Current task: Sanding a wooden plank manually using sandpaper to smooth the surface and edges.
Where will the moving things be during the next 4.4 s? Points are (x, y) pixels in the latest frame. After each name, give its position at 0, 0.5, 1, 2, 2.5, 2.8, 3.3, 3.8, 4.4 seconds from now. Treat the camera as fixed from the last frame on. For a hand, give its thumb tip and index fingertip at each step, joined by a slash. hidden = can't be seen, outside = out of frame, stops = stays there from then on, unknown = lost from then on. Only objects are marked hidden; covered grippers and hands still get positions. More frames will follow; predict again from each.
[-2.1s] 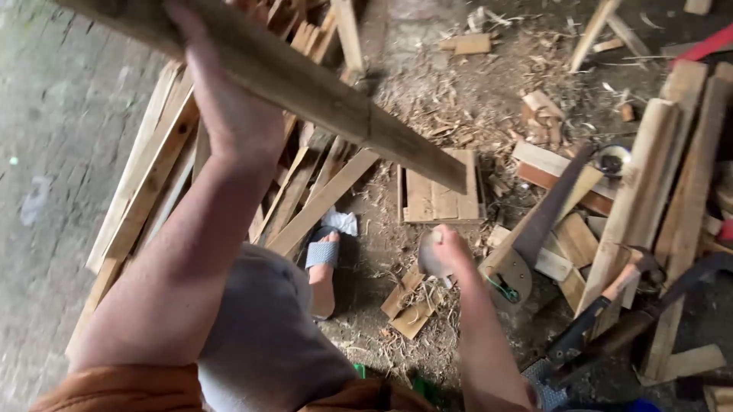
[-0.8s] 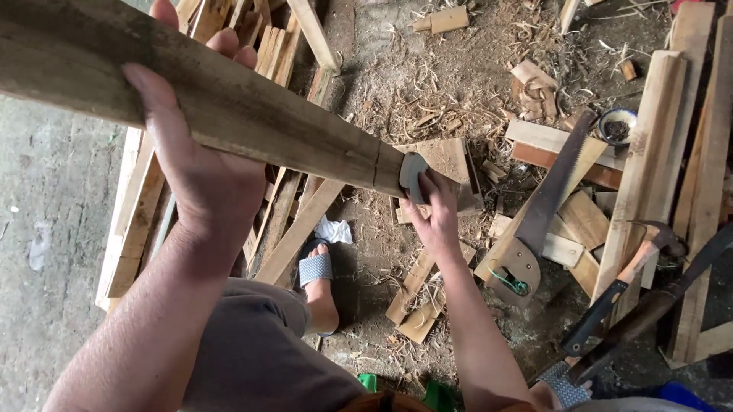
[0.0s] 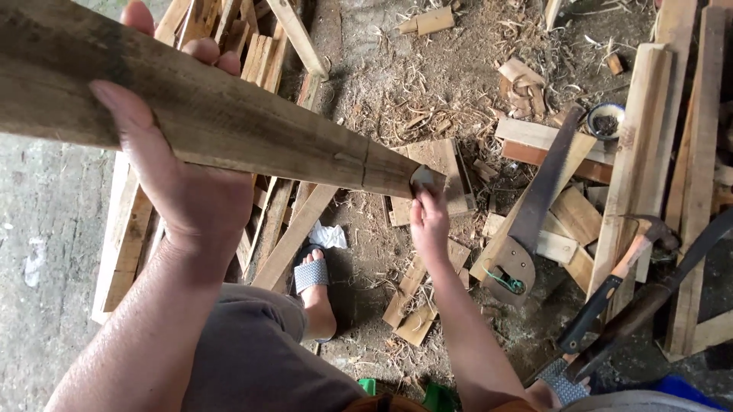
long wooden plank: (235, 124) (228, 128) (224, 129) (226, 126) (223, 125) (222, 125) (215, 128) (227, 128) (217, 124)
piece of sandpaper: (426, 182) (394, 171) (380, 172) (381, 192) (394, 191) (421, 194) (411, 195) (426, 191) (446, 201)
left hand: (104, 94)/(142, 12) (93, 86)/(112, 30) (66, 88)/(114, 20) (62, 79)/(129, 46) (61, 77)/(121, 44) (60, 90)/(100, 36) (50, 87)/(108, 53) (54, 92)/(155, 55) (56, 83)/(134, 44)
right hand: (417, 199)/(416, 184) (395, 193)/(390, 195) (388, 193)/(381, 174) (385, 212)/(382, 186) (395, 213)/(390, 191) (421, 210)/(420, 196) (414, 224)/(407, 227) (424, 185)/(414, 182) (441, 212)/(439, 227)

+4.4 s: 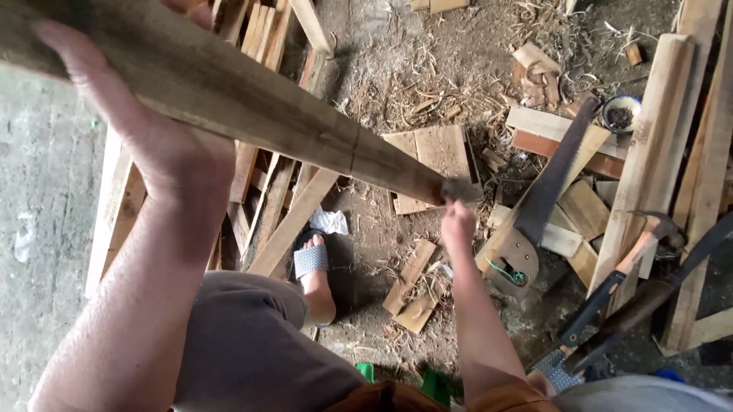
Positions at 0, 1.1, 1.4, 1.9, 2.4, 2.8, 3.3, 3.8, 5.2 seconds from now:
long wooden plank: (238, 101) (673, 165) (677, 194) (366, 169) (190, 123) (214, 117) (241, 108) (229, 133) (218, 122)
piece of sandpaper: (455, 191) (721, 216) outside (504, 191) (417, 194) (528, 160) (376, 175) (421, 167) (470, 189)
left hand: (57, 41)/(146, 1) (477, 185)/(479, 136) (406, 285)/(401, 272) (366, 182)/(365, 137) (46, 86)/outside (168, 93)/(161, 31) (157, 79)/(179, 9) (6, 106)/(111, 27) outside/(93, 5)
right hand: (450, 203)/(446, 218) (642, 182)/(673, 168) outside (546, 169)/(536, 170) (436, 184)/(422, 177) (533, 169)/(527, 189) (387, 224)/(374, 158) (423, 202)/(415, 196) (471, 209)/(469, 213)

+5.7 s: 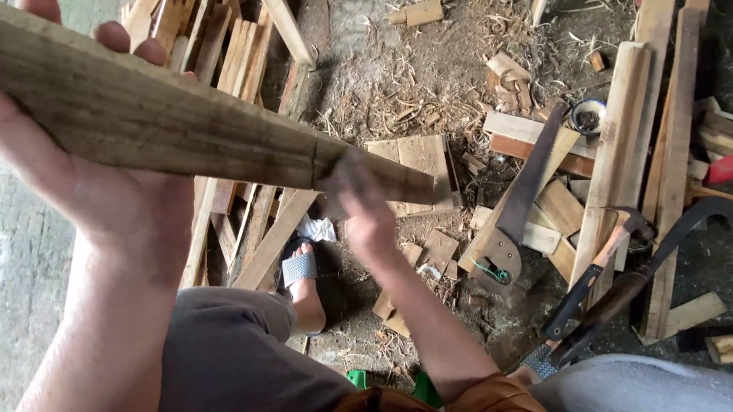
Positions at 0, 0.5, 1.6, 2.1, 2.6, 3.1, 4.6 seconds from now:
long wooden plank: (206, 133) (197, 127) (217, 133) (203, 118) (199, 127) (188, 126) (152, 129)
piece of sandpaper: (347, 172) (422, 182) (351, 158) (369, 153) (410, 176) (436, 189) (427, 189)
left hand: outside/(50, 15) outside/(52, 28) (4, 130)/(92, 36) outside/(99, 38) outside/(99, 50) outside/(43, 36) outside/(75, 55)
right hand: (359, 198)/(345, 172) (420, 195)/(423, 194) (356, 181)/(352, 169) (365, 177)/(373, 163) (404, 196)/(401, 203) (434, 199)/(436, 214) (415, 196)/(413, 179)

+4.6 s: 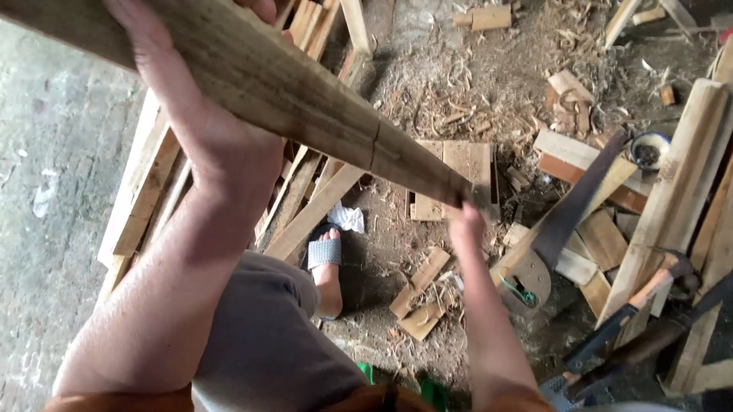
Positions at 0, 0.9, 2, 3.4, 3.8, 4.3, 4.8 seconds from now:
long wooden plank: (281, 92) (299, 96) (297, 87) (299, 95) (302, 96) (303, 93) (337, 103)
piece of sandpaper: (471, 197) (423, 142) (425, 172) (483, 189) (486, 189) (473, 189) (419, 156)
left hand: (128, 16)/(226, 10) (124, 30)/(261, 4) (138, 18)/outside (148, 34)/outside (153, 42)/outside (152, 36)/outside (183, 54)/outside
right hand: (458, 201)/(458, 184) (416, 170)/(418, 150) (432, 189)/(431, 175) (479, 189)/(474, 179) (476, 186)/(469, 190) (460, 211)/(457, 200) (415, 181)/(409, 168)

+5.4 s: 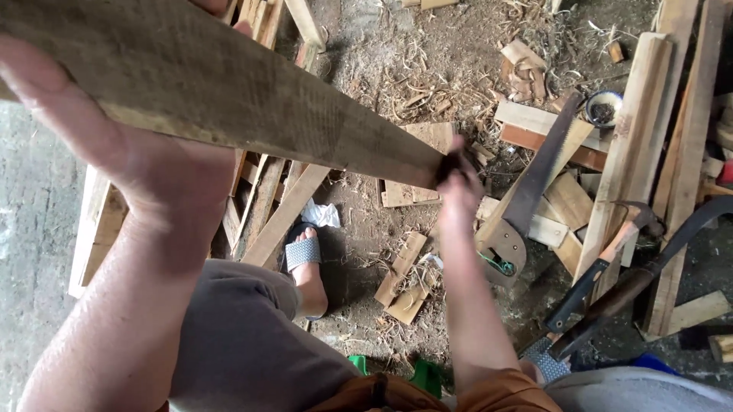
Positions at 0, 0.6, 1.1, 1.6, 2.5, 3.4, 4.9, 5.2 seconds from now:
long wooden plank: (246, 94) (248, 105) (232, 103) (232, 97) (225, 88) (227, 92) (226, 98) (239, 97)
piece of sandpaper: (452, 162) (436, 168) (435, 171) (418, 151) (429, 148) (400, 146) (451, 177) (436, 167)
left hand: (20, 72)/outside (30, 54)/outside (33, 56)/(120, 6) (10, 64)/outside (110, 17)/(144, 2) (94, 41)/outside (20, 39)/outside (47, 30)/outside
right hand: (448, 168)/(454, 152) (435, 177)/(435, 166) (424, 190)/(424, 188) (416, 167)/(420, 147) (451, 157)/(446, 141) (403, 142)/(396, 147) (452, 185)/(457, 172) (431, 172)/(428, 159)

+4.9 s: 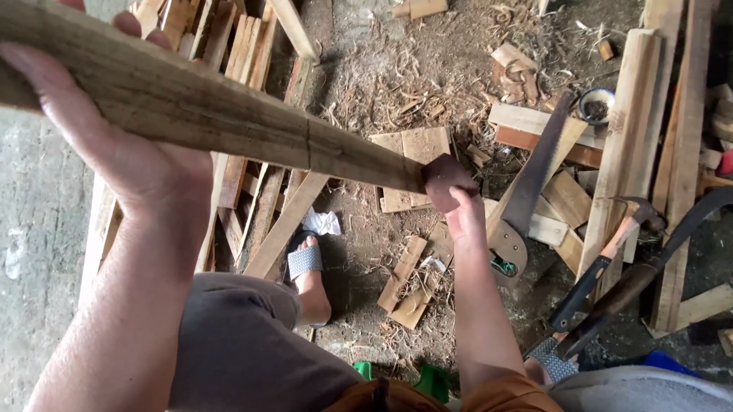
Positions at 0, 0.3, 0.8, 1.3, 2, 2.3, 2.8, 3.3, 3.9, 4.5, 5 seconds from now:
long wooden plank: (218, 114) (228, 113) (217, 120) (223, 120) (275, 123) (292, 124) hidden hidden (109, 179) (190, 123) (176, 123)
piece of sandpaper: (448, 181) (431, 171) (410, 169) (426, 180) (460, 181) (522, 174) (504, 187) (494, 188) (463, 186) (360, 165) (361, 158)
left hand: (24, 70)/(52, 14) (45, 62)/(96, 15) (39, 72)/(113, 29) (38, 84)/outside unknown
right hand: (449, 188)/(454, 175) (426, 177)/(422, 163) (405, 189)/(400, 193) (419, 201)/(415, 193) (469, 187)/(474, 186) (545, 184)/(543, 175) (511, 199)/(526, 194) (506, 199)/(515, 193) (468, 194)/(469, 185) (367, 181)/(362, 159) (370, 181)/(363, 160)

